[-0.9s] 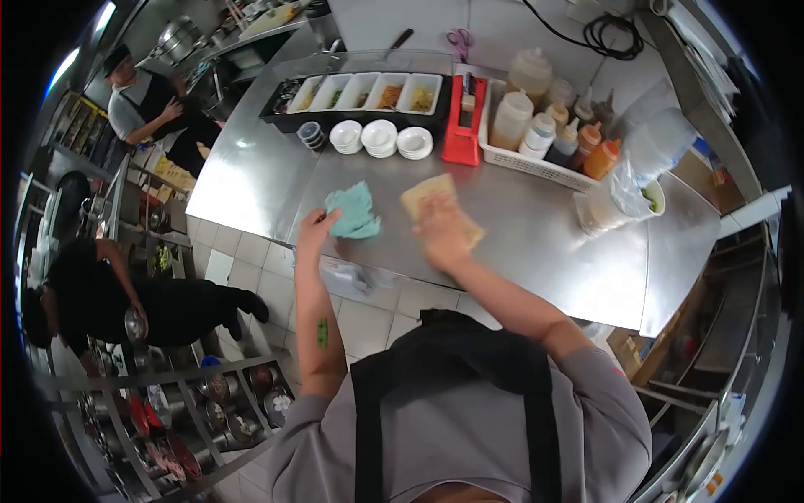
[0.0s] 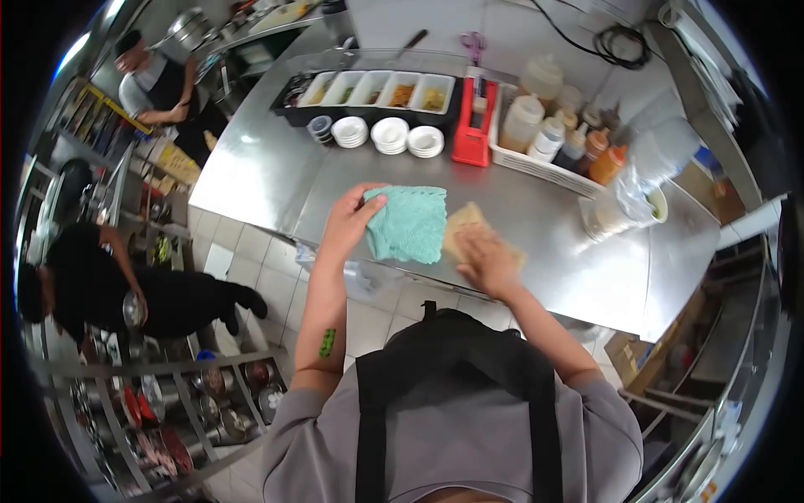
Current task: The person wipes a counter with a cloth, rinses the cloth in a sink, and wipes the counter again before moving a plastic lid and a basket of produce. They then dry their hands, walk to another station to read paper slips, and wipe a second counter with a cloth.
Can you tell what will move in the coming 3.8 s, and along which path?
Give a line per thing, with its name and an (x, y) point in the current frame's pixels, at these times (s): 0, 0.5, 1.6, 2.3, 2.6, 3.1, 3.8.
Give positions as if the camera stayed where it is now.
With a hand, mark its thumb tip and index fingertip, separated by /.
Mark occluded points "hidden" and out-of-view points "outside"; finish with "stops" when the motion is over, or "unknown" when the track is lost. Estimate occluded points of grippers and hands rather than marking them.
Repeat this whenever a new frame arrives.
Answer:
mint green cloth: (407, 224) (471, 196) (683, 371) hidden hidden hidden hidden
tan yellow cloth: (482, 239) (533, 236) (689, 353) hidden hidden hidden hidden
left hand: (383, 197)/(385, 189) (476, 220)/(481, 195) (665, 425)/(669, 423) (718, 349)/(719, 341) (729, 348)/(728, 343) (687, 298)/(685, 294) (721, 263)/(718, 262)
right hand: (462, 266)/(462, 233) (513, 253)/(506, 229) (592, 446)/(590, 450) (601, 437)/(595, 438) (618, 422)/(613, 424) (707, 352)/(704, 356) (752, 281)/(749, 283)

